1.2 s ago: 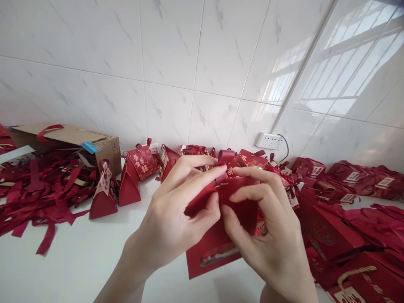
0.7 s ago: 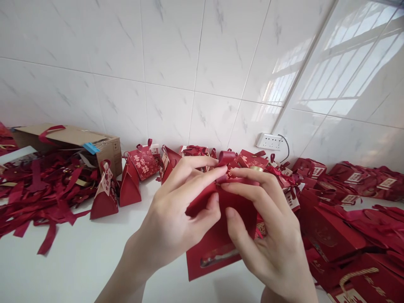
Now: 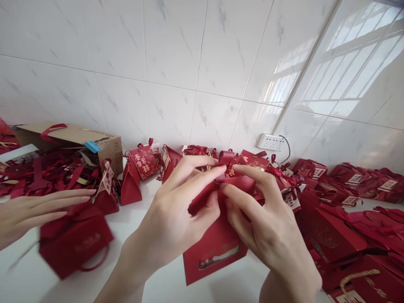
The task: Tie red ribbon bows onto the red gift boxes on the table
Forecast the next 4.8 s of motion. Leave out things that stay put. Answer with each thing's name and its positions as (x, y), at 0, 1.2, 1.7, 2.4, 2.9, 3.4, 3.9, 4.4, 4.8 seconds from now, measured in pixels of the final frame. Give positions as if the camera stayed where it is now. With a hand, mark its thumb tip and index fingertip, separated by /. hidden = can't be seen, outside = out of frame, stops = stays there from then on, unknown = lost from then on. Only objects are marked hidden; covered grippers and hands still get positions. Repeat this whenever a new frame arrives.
red gift pouch with window: (216, 231) (214, 232) (216, 233) (217, 234) (216, 237) (224, 239) (226, 241) (229, 232) (231, 222)
left hand: (210, 188)/(230, 170) (209, 190)/(228, 170) (212, 192)/(230, 171) (211, 194)/(232, 172) (211, 194)/(231, 171) (214, 198)/(235, 178) (217, 203)/(237, 181) (224, 203)/(245, 182) (217, 200)/(240, 181)
right hand: (232, 199)/(219, 189) (233, 200)/(219, 190) (237, 204)/(223, 193) (240, 205)/(225, 200) (238, 204)/(222, 194) (243, 211)/(242, 209) (241, 199)/(247, 212) (239, 199)/(249, 216) (243, 205)/(251, 198)

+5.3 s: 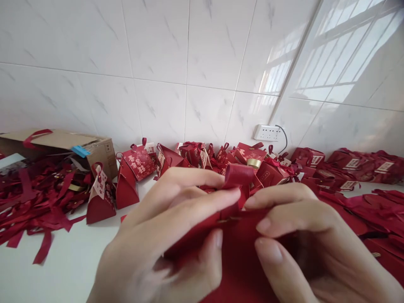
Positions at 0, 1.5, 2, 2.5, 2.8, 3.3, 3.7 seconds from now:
red gift pouch with window: (235, 265) (212, 233) (213, 227) (252, 175) (270, 188) (220, 186) (229, 182)
left hand: (207, 220)/(239, 196) (198, 180)/(213, 166) (194, 175)/(203, 159) (228, 213)/(203, 143) (227, 225)/(213, 148) unknown
right hand: (259, 227)/(262, 243) (296, 179)/(268, 180) (234, 193)/(230, 170) (289, 154)/(275, 146) (318, 161)/(304, 152) (272, 150)/(251, 171) (279, 151)/(265, 152)

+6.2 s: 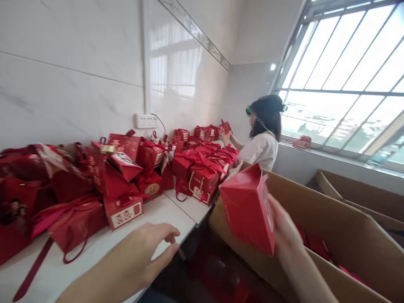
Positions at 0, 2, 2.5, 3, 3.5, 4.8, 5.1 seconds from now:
small red gift box with cord handles: outside outside outside outside (79, 289) (102, 292) outside
red satin ribbon: outside outside outside outside (84, 262) (94, 273) outside
left hand: (174, 243)/(178, 239) (188, 249)/(194, 239) unknown

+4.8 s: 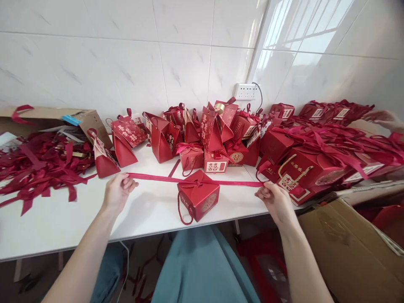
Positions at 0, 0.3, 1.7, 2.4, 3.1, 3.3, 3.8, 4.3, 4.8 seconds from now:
small red gift box with cord handles: (199, 196) (200, 204) (201, 208) stops
red satin ribbon: (198, 183) (198, 192) (210, 202) (202, 198) (202, 200) (203, 200) (201, 201) (196, 197) (194, 194)
left hand: (134, 174)/(125, 185) (118, 173)/(105, 191) (169, 182)/(171, 175) (189, 201)/(175, 207) (184, 200)/(172, 209) (184, 202)/(172, 209) (185, 198)/(176, 209) (181, 206)/(182, 197) (184, 202)/(184, 205)
right hand: (261, 181)/(269, 195) (280, 181)/(288, 195) (272, 228)/(279, 228) (218, 200)/(220, 199) (224, 204)/(234, 213) (224, 204)/(235, 212) (219, 202)/(222, 209) (204, 186)/(203, 195) (203, 191)/(195, 189)

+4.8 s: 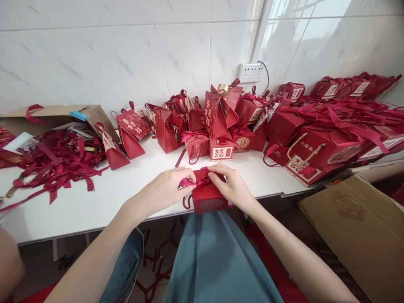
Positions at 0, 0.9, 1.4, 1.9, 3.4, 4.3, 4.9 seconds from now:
red satin ribbon: (201, 177) (204, 174) (206, 176) (206, 176) (210, 178) (211, 182) (212, 185)
left hand: (192, 185)/(192, 188) (209, 170)/(207, 174) (203, 170)/(204, 171) (208, 182)/(207, 182) (209, 176)/(203, 178) (197, 181)/(197, 187) (201, 188)/(200, 193)
right hand: (210, 174)/(202, 173) (208, 177)/(206, 176) (207, 174)/(216, 170) (211, 175)/(215, 173) (215, 183)/(213, 186) (228, 182)/(221, 183) (233, 184)/(229, 186)

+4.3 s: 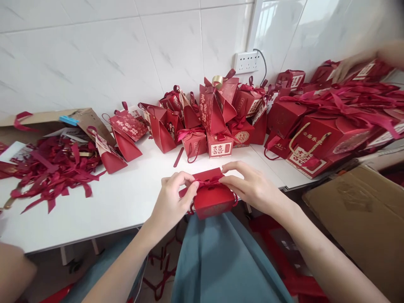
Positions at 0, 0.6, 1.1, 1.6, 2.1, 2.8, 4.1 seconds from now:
small red gift box with cord handles: (213, 194) (214, 196) (213, 195) (212, 195) (212, 194) (214, 191) (221, 181)
red satin ribbon: (209, 182) (211, 185) (210, 184) (210, 185) (210, 183) (210, 182) (216, 173)
left hand: (195, 181)/(195, 187) (199, 188)/(199, 193) (201, 185)/(198, 194) (198, 184)/(193, 196) (195, 183)/(192, 193) (195, 182)/(192, 195) (195, 181)/(196, 177)
right hand: (227, 181)/(220, 182) (233, 182)/(228, 185) (218, 187)/(229, 197) (222, 182)/(231, 194) (222, 177)/(232, 190) (226, 178)/(235, 189) (226, 167)/(226, 169)

